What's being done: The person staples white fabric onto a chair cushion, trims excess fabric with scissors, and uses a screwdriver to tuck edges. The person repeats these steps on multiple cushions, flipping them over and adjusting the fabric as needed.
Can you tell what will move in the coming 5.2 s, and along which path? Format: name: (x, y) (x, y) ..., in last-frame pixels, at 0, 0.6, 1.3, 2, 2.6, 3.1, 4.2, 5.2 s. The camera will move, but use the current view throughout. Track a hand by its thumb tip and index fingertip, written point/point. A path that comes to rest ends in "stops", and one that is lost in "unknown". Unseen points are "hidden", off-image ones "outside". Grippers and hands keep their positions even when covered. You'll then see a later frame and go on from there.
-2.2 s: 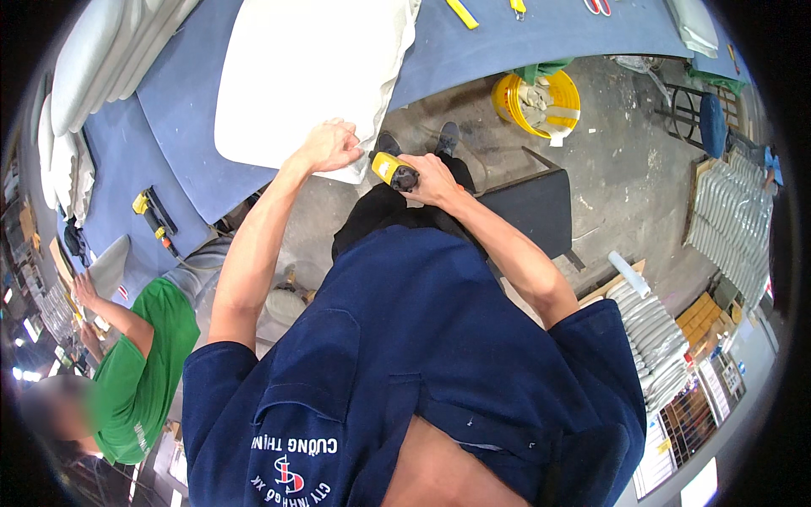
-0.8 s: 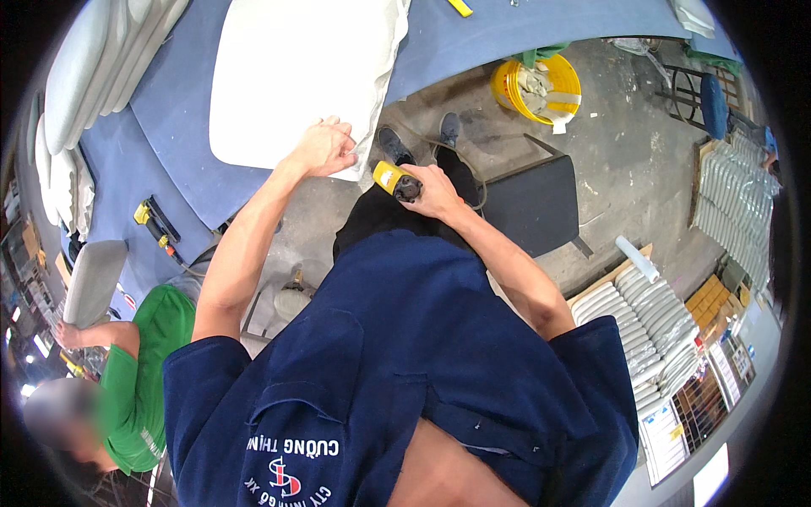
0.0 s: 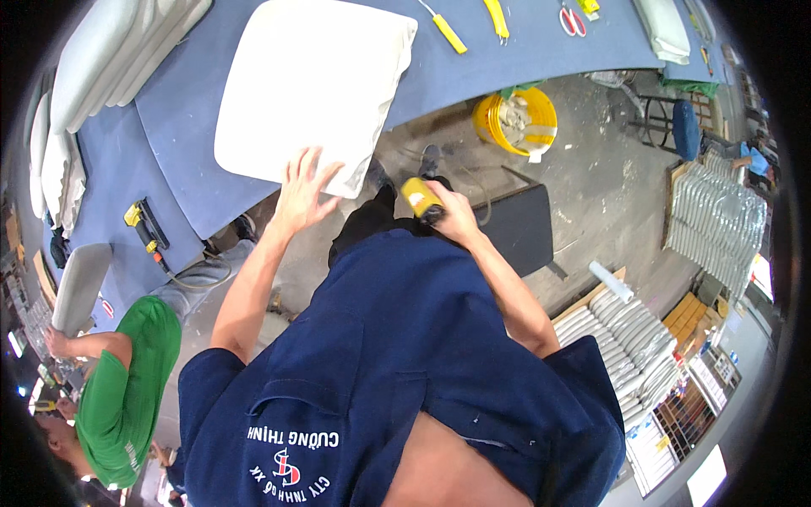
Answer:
white fabric-covered chair cushion: (314, 95) (301, 39) (344, 116) (318, 121) (314, 124) (313, 123) (322, 120) (350, 127)
yellow and black pneumatic staple gun: (422, 200) (549, 39) (523, 32) stops
long screwdriver with yellow and blue handle: (445, 29) (445, 29) outside (205, 92) (202, 83) (204, 62) (207, 84) outside
left hand: (337, 196)/(339, 162) (287, 94)/(228, 56) (259, 130)/(230, 135) (269, 132)/(236, 134) (265, 130)/(236, 132) (267, 129)/(238, 132) (266, 131)/(237, 133) (259, 135)/(230, 139)
right hand: (424, 212)/(424, 183) (535, 41)/(552, 39) outside (205, 93)/(211, 93) (202, 70)/(208, 72) (206, 55)/(210, 56) (207, 80)/(212, 81) outside

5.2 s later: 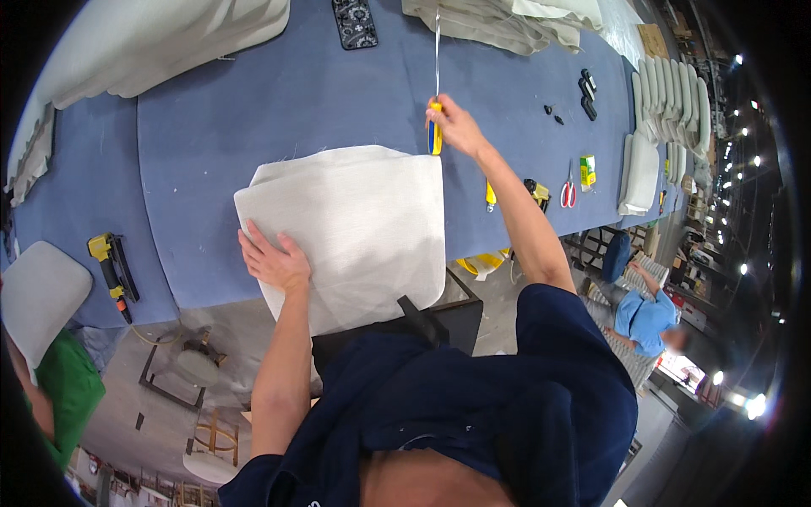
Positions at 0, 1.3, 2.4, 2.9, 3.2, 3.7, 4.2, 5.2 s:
white fabric-covered chair cushion: (352, 234) (450, 48) hidden hidden (203, 37) hidden (501, 299) (357, 238)
long screwdriver with yellow and blue handle: (436, 114) (477, 172) stops
left hand: (282, 233)/(248, 223) (363, 43)/outside (270, 98)/(269, 71) outside (158, 34)/outside unknown
right hand: (433, 104)/(434, 99) (666, 154)/(648, 139) (452, 242)/(447, 246) (390, 362)/(388, 359) (381, 456)/(380, 454) (433, 293)/(429, 288) (520, 240)/(515, 189) (474, 214)/(475, 200)

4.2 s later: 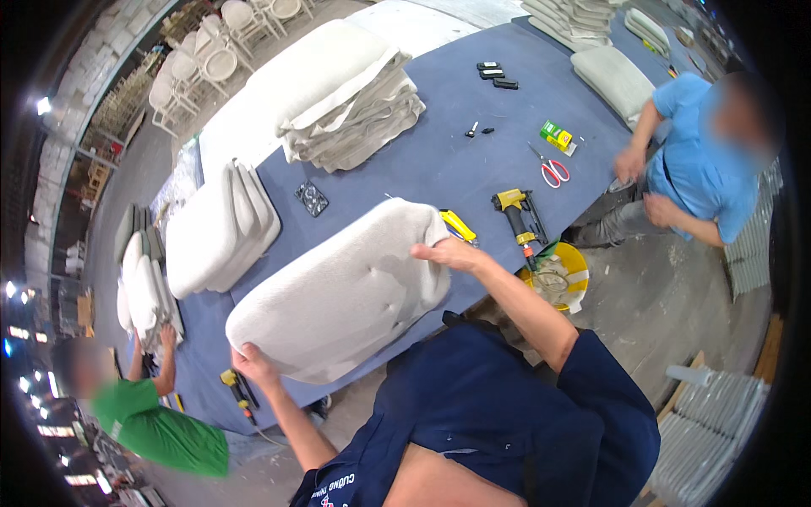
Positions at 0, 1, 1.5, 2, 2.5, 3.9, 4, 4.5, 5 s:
white fabric-covered chair cushion: (340, 292) (349, 313) (353, 326) (349, 326) (349, 327) (359, 318) stops
long screwdriver with yellow and blue handle: (447, 228) (447, 228) (424, 219) (427, 299) (422, 290) (427, 302) (426, 302) (433, 306) (435, 314)
left hand: (229, 348)/(229, 333) (363, 330)/(341, 320) (393, 355)/(357, 371) (393, 348)/(355, 370) (389, 347)/(354, 371) (382, 353)/(354, 371) stops
right hand: (410, 252)/(410, 222) (454, 259)/(455, 249) (432, 240)/(431, 221) (436, 298)/(427, 291) (424, 290)/(429, 278) (438, 301)/(430, 293) (437, 300)/(429, 292) (443, 306)/(437, 296) (436, 312)/(452, 313)

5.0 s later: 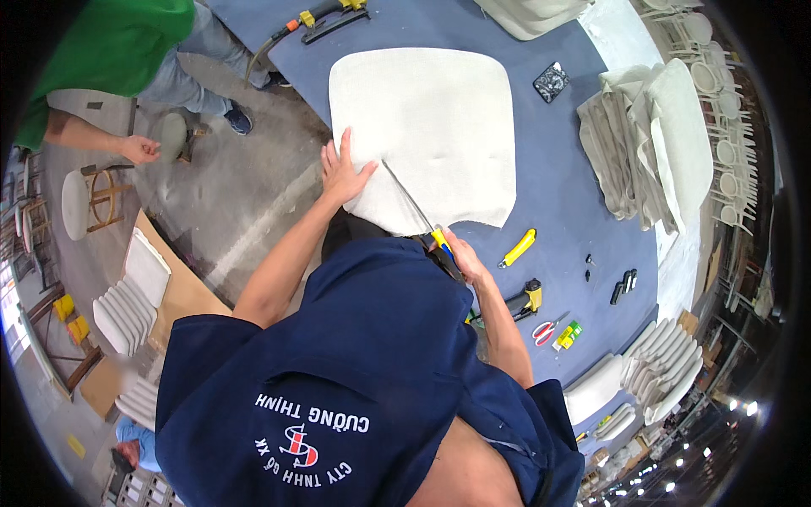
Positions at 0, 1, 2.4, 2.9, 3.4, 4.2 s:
white fabric-covered chair cushion: (424, 139) (426, 137) (473, 137) (430, 120) (436, 129) (437, 137)
long screwdriver with yellow and blue handle: (437, 233) (491, 236) (500, 238) (448, 214) (459, 223) (493, 242)
left hand: (377, 166)/(347, 128) (322, 166)/(311, 129) (479, 171)/(480, 120) (415, 139)/(404, 91) (422, 134)/(425, 109) (429, 171)/(446, 145)
right hand: (440, 235)/(437, 250) (490, 247)/(496, 234) (497, 253)/(495, 252) (453, 212)/(446, 225) (453, 226)/(447, 233) (486, 251)/(493, 242)

